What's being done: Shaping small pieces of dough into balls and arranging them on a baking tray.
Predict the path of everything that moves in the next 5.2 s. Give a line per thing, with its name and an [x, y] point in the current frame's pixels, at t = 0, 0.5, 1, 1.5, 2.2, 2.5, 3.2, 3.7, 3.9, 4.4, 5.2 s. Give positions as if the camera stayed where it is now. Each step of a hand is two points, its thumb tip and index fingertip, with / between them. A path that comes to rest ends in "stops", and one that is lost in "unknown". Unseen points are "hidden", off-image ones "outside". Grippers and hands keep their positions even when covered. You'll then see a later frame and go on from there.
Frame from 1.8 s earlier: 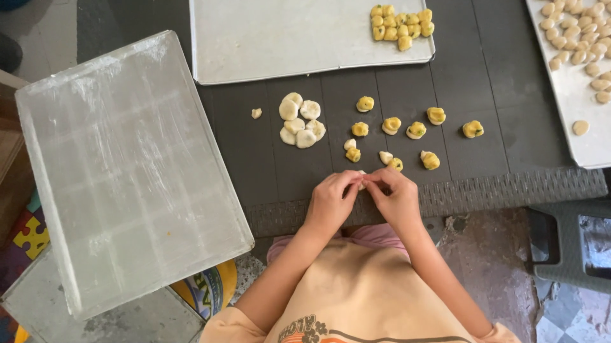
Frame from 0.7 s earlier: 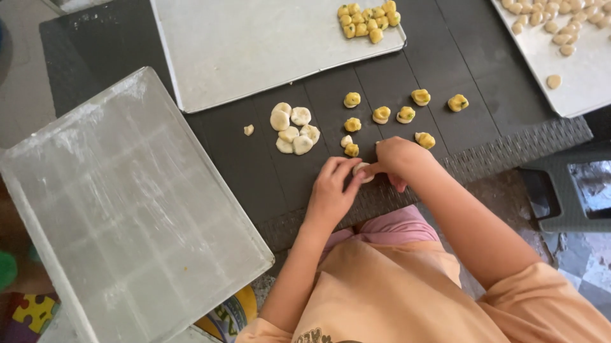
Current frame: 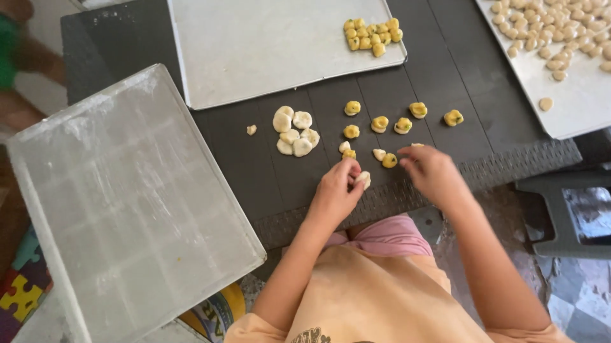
white filled dough piece: [363, 179] [273, 146] stops
dough piece with yellow filling: [387, 158] [380, 153] [366, 175] [369, 179] [369, 183] [367, 181] [367, 182] [369, 177] [367, 175] [370, 181] [285, 157]
left hand: [362, 184]/[357, 172] [352, 167]/[352, 159] [366, 177]/[366, 165] [368, 182]/[365, 168] [367, 182]/[366, 172] [363, 176]/[367, 172] [372, 186]/[371, 173] [365, 181]/[368, 177] [368, 188]/[365, 160] [372, 180]/[365, 171] [332, 162]/[332, 146]
right hand: [404, 162]/[398, 153] [382, 159]/[380, 147] [367, 188]/[363, 159] [370, 181]/[369, 170] [371, 180]/[370, 173] [369, 188]/[366, 182] [374, 185]/[372, 178] [372, 178]/[370, 175] [371, 172]/[385, 176] [372, 178]/[387, 170] [345, 167]/[345, 149]

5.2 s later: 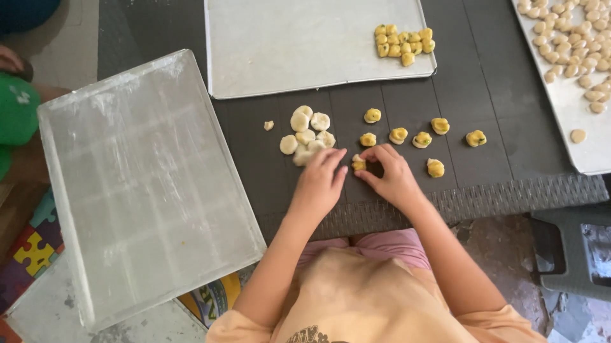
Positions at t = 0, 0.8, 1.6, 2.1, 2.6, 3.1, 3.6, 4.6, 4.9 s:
dough piece with yellow filling: [359, 164] [373, 185] [366, 178] [367, 177] [364, 177] [368, 179] [370, 177] [307, 158] [307, 158]
dough piece with yellow filling: [368, 140] [368, 140] [368, 140] [368, 140] [368, 140] [368, 140] [368, 140] [374, 180] [376, 190]
left hand: [345, 169]/[347, 153] [369, 181]/[366, 172] [366, 180]/[363, 170] [365, 182]/[369, 182] [364, 188]/[359, 163] [374, 184]/[366, 170] [366, 183]/[365, 173] [374, 188]/[374, 167] [375, 192]/[371, 181]
right hand: [357, 174]/[360, 156] [373, 182]/[373, 173] [370, 189]/[367, 174] [370, 180]/[369, 170] [376, 172]/[375, 167] [367, 185]/[389, 186] [380, 141]/[389, 139] [375, 188]/[373, 173] [387, 194]/[378, 179]

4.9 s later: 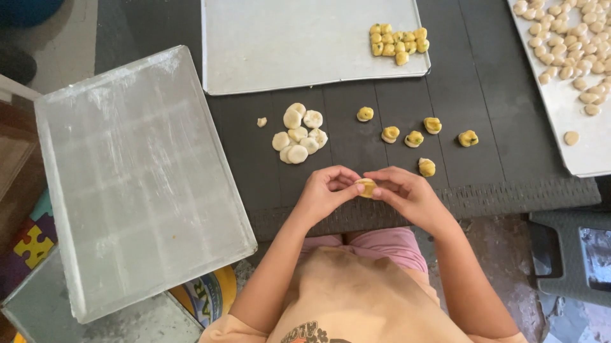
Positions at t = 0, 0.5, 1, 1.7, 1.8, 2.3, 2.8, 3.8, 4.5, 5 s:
dough piece with yellow filling: [366, 188] [364, 187] [361, 186] stops
left hand: [363, 189]/[360, 178] [361, 185]/[360, 174] [357, 178]/[361, 172] [354, 179]/[355, 172] [349, 182]/[348, 165] [355, 184]/[356, 168] [360, 197]/[353, 155] [356, 186]/[351, 183] [357, 187]/[355, 176] [356, 186]/[351, 176]
right hand: [374, 190]/[366, 176] [367, 184]/[365, 174] [361, 192]/[361, 178] [363, 190]/[359, 181] [363, 190]/[361, 169] [359, 179]/[358, 175] [364, 181]/[378, 188] [428, 196]/[443, 189] unknown

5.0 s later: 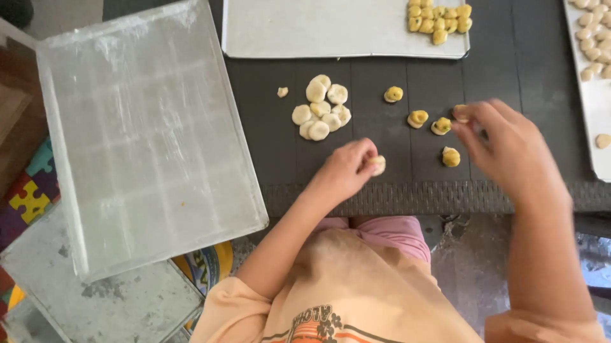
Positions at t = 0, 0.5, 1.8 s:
dough piece with yellow filling: [377, 165] [336, 112] [336, 112]
dough piece with yellow filling: [417, 118] [413, 128] [469, 267]
left hand: [375, 168]/[370, 158] [375, 160]/[378, 147] [376, 174]/[378, 156]
right hand: [455, 134]/[459, 125] [412, 134]/[418, 126] [443, 287]/[433, 242]

